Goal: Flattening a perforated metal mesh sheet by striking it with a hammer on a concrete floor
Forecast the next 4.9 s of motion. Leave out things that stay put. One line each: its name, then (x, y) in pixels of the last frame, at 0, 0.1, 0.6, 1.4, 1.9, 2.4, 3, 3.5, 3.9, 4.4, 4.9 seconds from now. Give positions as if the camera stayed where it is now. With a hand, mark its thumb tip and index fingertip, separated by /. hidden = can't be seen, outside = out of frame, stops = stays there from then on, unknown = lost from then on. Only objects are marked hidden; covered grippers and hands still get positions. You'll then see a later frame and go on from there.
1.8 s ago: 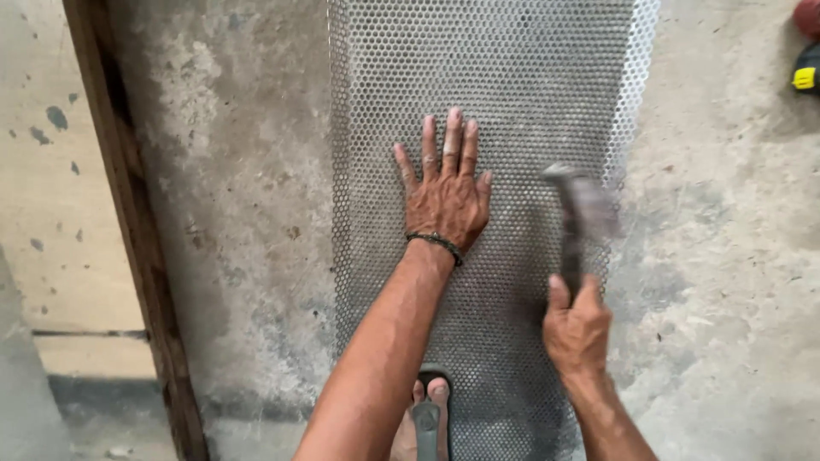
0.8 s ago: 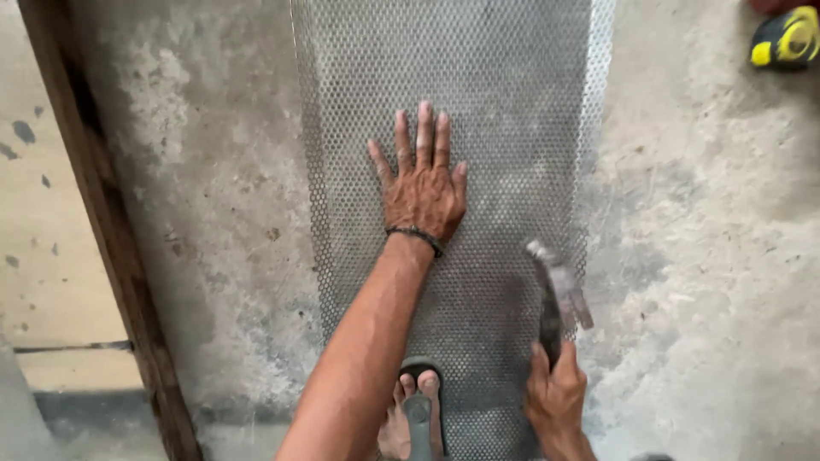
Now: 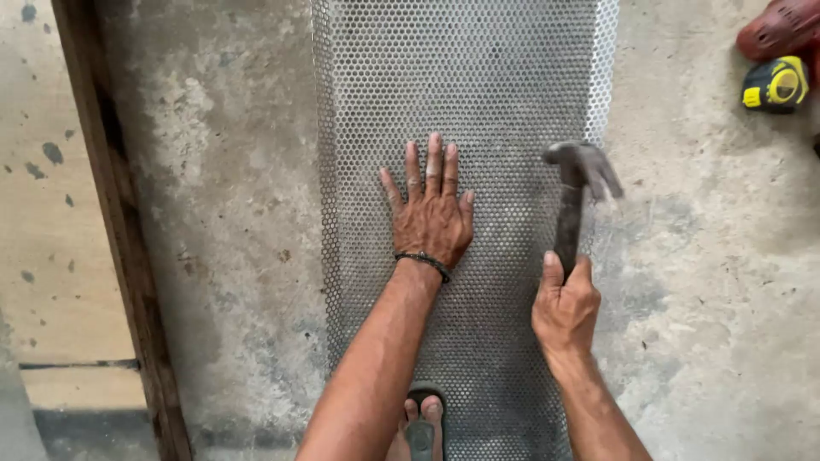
claw hammer with black handle: (570, 211) (566, 201) (579, 122) (594, 118) (587, 200) (568, 247) (568, 288) (558, 315) (565, 322) (566, 260) (579, 172)
left hand: (467, 191)/(449, 148) (468, 190)/(451, 147) (468, 189)/(450, 144) (468, 189)/(450, 144) (470, 188)/(451, 143) (467, 190)/(447, 143) (469, 185)/(449, 140) (524, 264)/(507, 198) stops
right hand: (548, 256)/(558, 267) (543, 244)/(557, 255) (555, 167)/(563, 183) (564, 173)/(576, 185) (556, 246)/(569, 255) (547, 294)/(553, 301) (547, 333)/(552, 339) (537, 358)/(545, 358) (539, 365)/(544, 371) (544, 302)/(553, 310) (549, 219)/(558, 233)

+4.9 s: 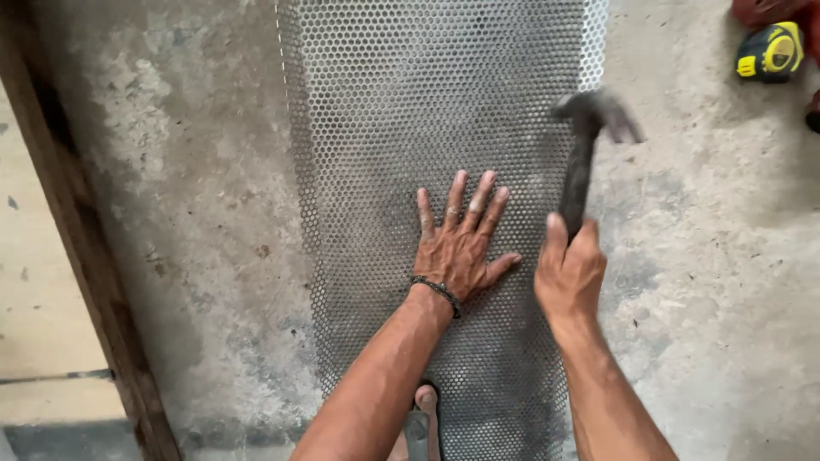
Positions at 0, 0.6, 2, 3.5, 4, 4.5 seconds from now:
claw hammer with black handle: (579, 166) (589, 47) (748, 339) (538, 259) (530, 268) (530, 306)
left hand: (518, 258)/(503, 190) (513, 256)/(502, 188) (491, 370)/(465, 289) (475, 288)/(453, 229) stops
right hand: (549, 217)/(557, 230) (560, 104)/(570, 123) (735, 396)/(724, 378) (527, 309)/(531, 312) (525, 315)/(538, 316) (527, 356)/(535, 356)

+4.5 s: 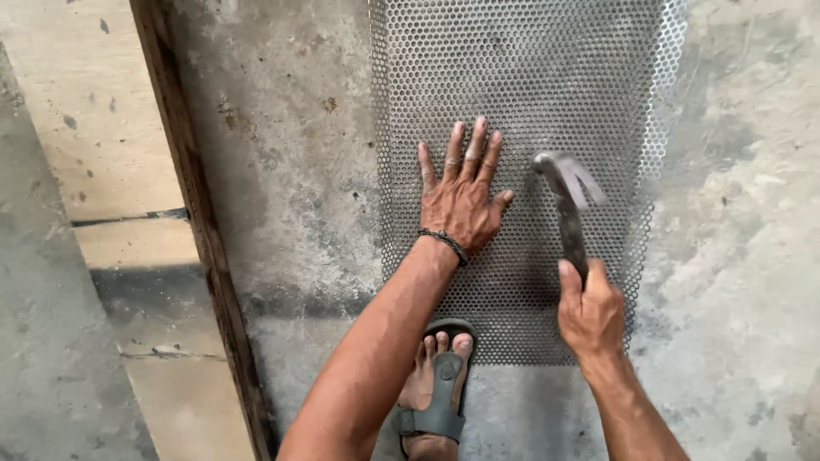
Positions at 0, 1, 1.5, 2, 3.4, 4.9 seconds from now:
claw hammer with black handle: (570, 220) (559, 284) (555, 310) (543, 350) (557, 374) (615, 389)
left hand: (509, 191)/(494, 134) (507, 182)/(493, 125) (504, 179)/(487, 122) (504, 177)/(488, 119) (505, 173)/(489, 119) (507, 170)/(488, 113)
right hand: (561, 267)/(571, 272) (553, 326)/(562, 326) (554, 353)/(563, 334) (549, 384)/(558, 376) (573, 411)/(581, 396) (630, 426)/(633, 412)

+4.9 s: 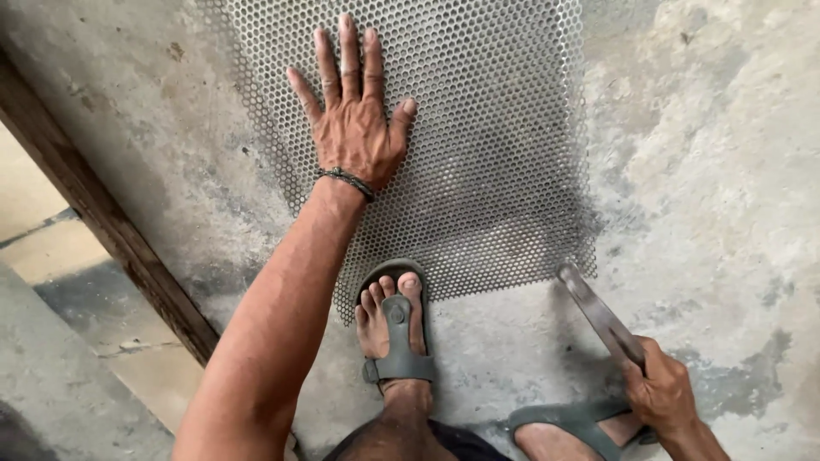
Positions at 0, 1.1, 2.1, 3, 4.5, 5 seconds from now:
claw hammer with black handle: (607, 323) (543, 280) (509, 131) outside (511, 78) (499, 118)
left hand: (411, 98)/(370, 34) (408, 97)/(367, 33) (403, 99)/(364, 36) (402, 97)/(365, 30) (397, 96)/(362, 32) (399, 101)/(391, 40)
right hand: (625, 360)/(629, 344) (549, 326)/(556, 309) (505, 184)/(522, 194) (476, 12)/(497, 46) (498, 137)/(517, 151) (493, 168)/(515, 170)

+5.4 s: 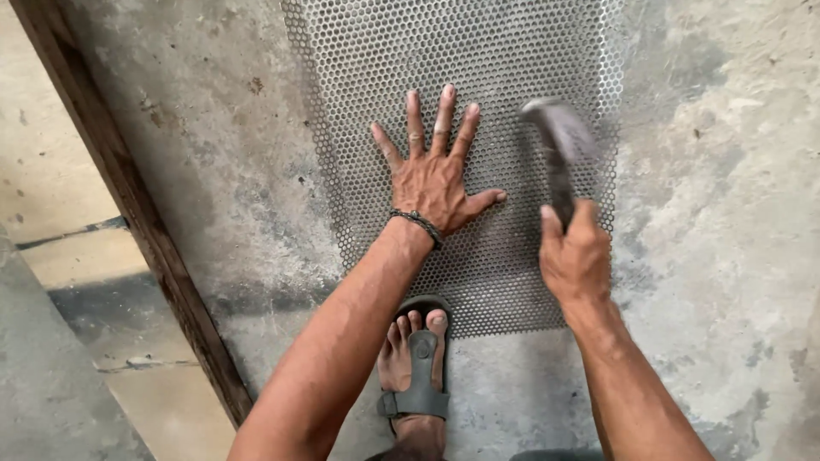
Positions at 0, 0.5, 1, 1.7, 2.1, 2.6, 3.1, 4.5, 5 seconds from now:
claw hammer with black handle: (559, 173) (566, 214) (567, 240) (568, 301) (567, 322) (572, 363) (580, 339) (583, 198) (595, 119)
left hand: (504, 192)/(473, 109) (503, 190)/(475, 104) (501, 188)/(471, 102) (506, 184)/(470, 96) (509, 187)/(473, 98) (516, 187)/(474, 96) (509, 189)/(475, 99) (501, 184)/(469, 97) (498, 181)/(468, 93)
right hand: (542, 210)/(561, 208) (556, 252)/(571, 251) (555, 278)/(569, 281) (563, 333)/(577, 309) (564, 356)/(575, 344) (576, 387)/(586, 368) (579, 371)/(594, 354) (567, 235)/(579, 249) (573, 161)/(584, 175)

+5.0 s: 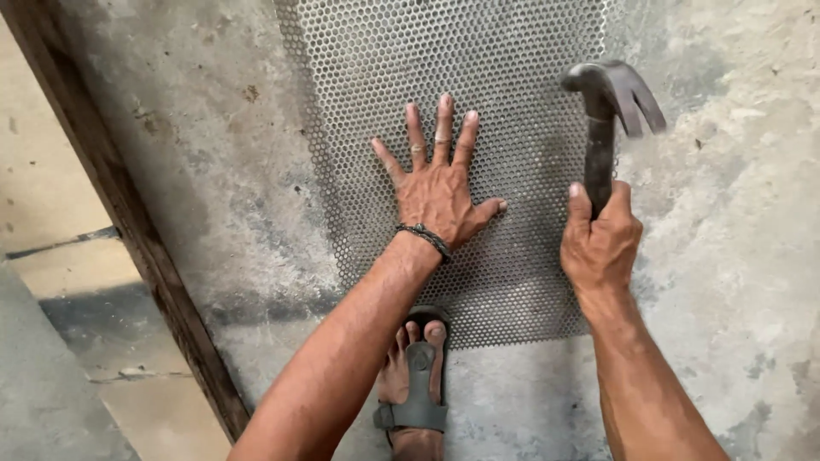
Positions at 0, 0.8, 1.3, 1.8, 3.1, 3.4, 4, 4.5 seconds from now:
claw hammer with black handle: (600, 145) (584, 76) (594, 31) (611, 95) (597, 268) (582, 294) (581, 335) (571, 360)
left hand: (500, 202)/(470, 115) (529, 202)/(509, 108) (530, 202)/(507, 107) (532, 196)/(509, 101) (532, 194)/(508, 95) stops
right hand: (576, 187)/(587, 200) (564, 127)/(577, 137) (571, 83)/(590, 93) (587, 144)/(594, 151) (573, 304)/(586, 309) (564, 329)/(578, 334) (570, 371)/(581, 358) (573, 391)/(588, 376)

